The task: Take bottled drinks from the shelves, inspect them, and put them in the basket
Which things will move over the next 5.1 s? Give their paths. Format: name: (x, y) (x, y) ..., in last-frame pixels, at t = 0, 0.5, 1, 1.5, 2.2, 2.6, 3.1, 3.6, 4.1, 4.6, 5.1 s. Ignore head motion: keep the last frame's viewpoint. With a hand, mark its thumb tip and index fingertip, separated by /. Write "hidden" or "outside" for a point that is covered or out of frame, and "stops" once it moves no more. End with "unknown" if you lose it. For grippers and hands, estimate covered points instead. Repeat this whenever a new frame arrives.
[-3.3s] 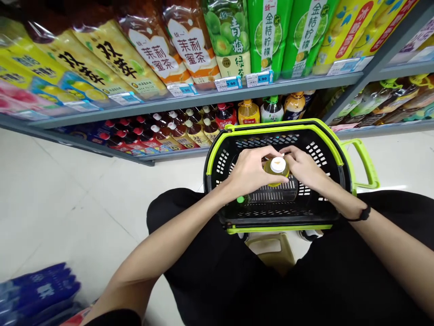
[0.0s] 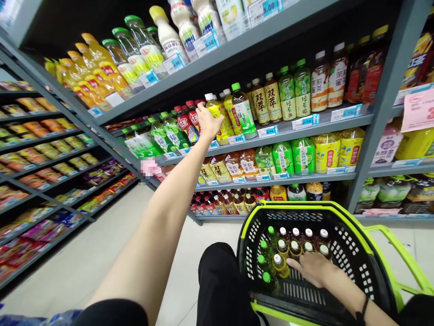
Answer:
yellow pear drink bottle with white cap: (218, 118) (258, 182) (282, 225) (280, 230) (277, 229) (274, 228) (276, 229) (267, 223) stops
left hand: (221, 115)/(207, 102) (264, 173)/(255, 158) (289, 218)/(280, 208) (280, 214)/(281, 205) (272, 203)/(282, 206) (259, 197)/(279, 202) (265, 199)/(276, 201) (259, 194)/(268, 198) (262, 195)/(269, 198) stops
right hand: (306, 270)/(290, 259) (292, 229)/(287, 239) (289, 219)/(282, 223) (292, 224)/(277, 234) (288, 228)/(281, 233) (285, 230)/(280, 236) (289, 229)/(275, 243) (281, 234)/(271, 237) (279, 238)/(279, 230) (278, 245)/(285, 223) (283, 231)/(279, 231)

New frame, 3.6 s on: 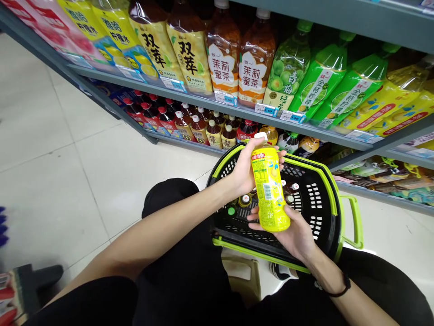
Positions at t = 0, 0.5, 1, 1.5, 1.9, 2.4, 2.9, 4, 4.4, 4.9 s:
yellow pear drink bottle with white cap: (269, 186) (271, 183) (271, 183) (269, 185) (269, 186) (270, 188) (269, 187) (269, 193) (269, 191) (270, 200)
left hand: (266, 137)/(279, 148) (271, 140)/(278, 149) (274, 141)/(278, 147) (267, 143)/(273, 146) (267, 142)/(276, 146) (260, 132)/(277, 141) (253, 130)/(276, 141) (256, 137)/(268, 148) (256, 134)/(268, 146) (272, 143)/(297, 171)
right hand: (284, 203)/(263, 200) (279, 207)/(273, 191) (269, 210)/(280, 184) (283, 198)/(270, 191) (280, 203)/(265, 200) (275, 209)/(269, 201) (268, 211)/(276, 193) (286, 197)/(266, 198) (287, 198)/(264, 207) (275, 203)/(258, 212)

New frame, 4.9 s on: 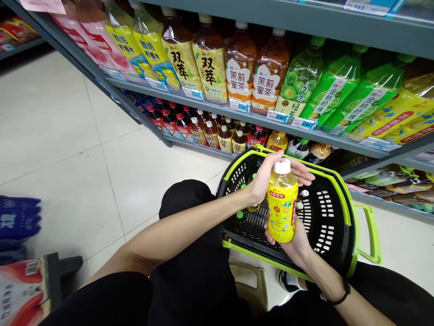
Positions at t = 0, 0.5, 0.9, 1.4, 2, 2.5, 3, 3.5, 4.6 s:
yellow pear drink bottle with white cap: (282, 204) (286, 215) (274, 205) (278, 189) (280, 187) (278, 185) (277, 190) (277, 190) (275, 187)
left hand: (287, 149)/(310, 176) (302, 179)/(311, 207) (278, 143)/(288, 169) (260, 134)/(276, 147) (263, 132)/(278, 149) (265, 133)/(277, 150) (265, 139)/(273, 152) (264, 136)/(280, 146) (260, 133)/(281, 142)
right hand: (286, 208)/(268, 216) (281, 206)/(268, 217) (282, 213)/(252, 224) (301, 215)/(277, 215) (283, 219)/(291, 200) (276, 220)/(291, 200) (294, 205)/(275, 202) (298, 212)/(275, 212) (279, 222)/(288, 197)

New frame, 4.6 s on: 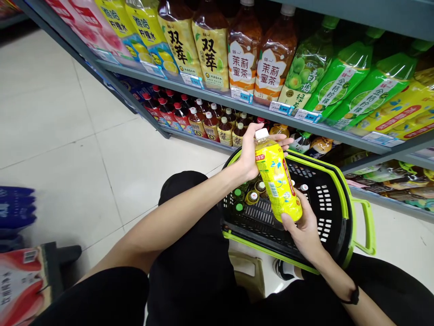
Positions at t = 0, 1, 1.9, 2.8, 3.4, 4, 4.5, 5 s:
yellow pear drink bottle with white cap: (277, 179) (275, 180) (278, 180) (280, 181) (272, 183) (277, 197) (269, 183) (274, 178)
left hand: (263, 123)/(285, 133) (267, 126)/(275, 140) (266, 124)/(286, 134) (269, 129)/(281, 139) (270, 127)/(277, 142) (310, 157)/(297, 182) (278, 122)/(285, 142) (283, 128)/(287, 155)
right hand: (280, 213)/(289, 190) (275, 212)/(283, 195) (283, 207)/(290, 189) (275, 209)/(293, 186) (285, 198)/(268, 198) (283, 200)/(267, 200) (285, 205)/(273, 193) (273, 209)/(288, 186)

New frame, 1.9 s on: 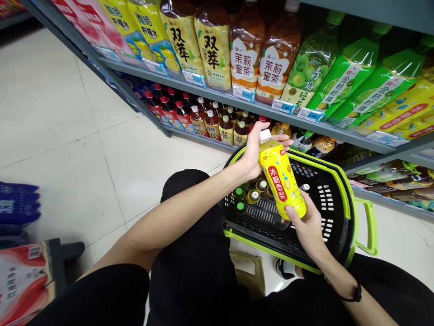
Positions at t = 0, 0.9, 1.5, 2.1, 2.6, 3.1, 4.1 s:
yellow pear drink bottle with white cap: (281, 178) (282, 179) (275, 182) (280, 195) (273, 181) (277, 177) (275, 213)
left hand: (268, 122)/(289, 133) (271, 127)/(283, 138) (272, 125)/(279, 141) (314, 155)/(300, 180) (281, 120)/(287, 141) (286, 126)/(289, 153) (285, 210)/(278, 205)
right hand: (284, 206)/(292, 188) (277, 208)/(295, 185) (286, 197)/(270, 197) (285, 199)/(269, 199) (287, 204)/(274, 192) (275, 208)/(290, 185) (284, 221)/(283, 211)

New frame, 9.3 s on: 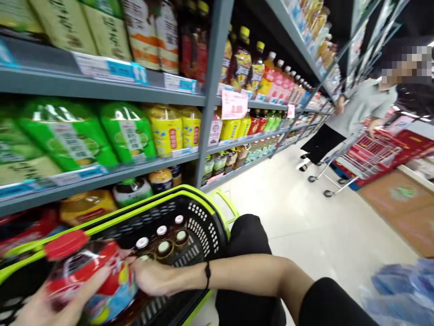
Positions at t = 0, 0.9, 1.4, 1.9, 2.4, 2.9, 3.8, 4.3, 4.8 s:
red iced tea bottle with red cap: hidden (106, 266) (148, 261) (145, 271) (148, 294) stops

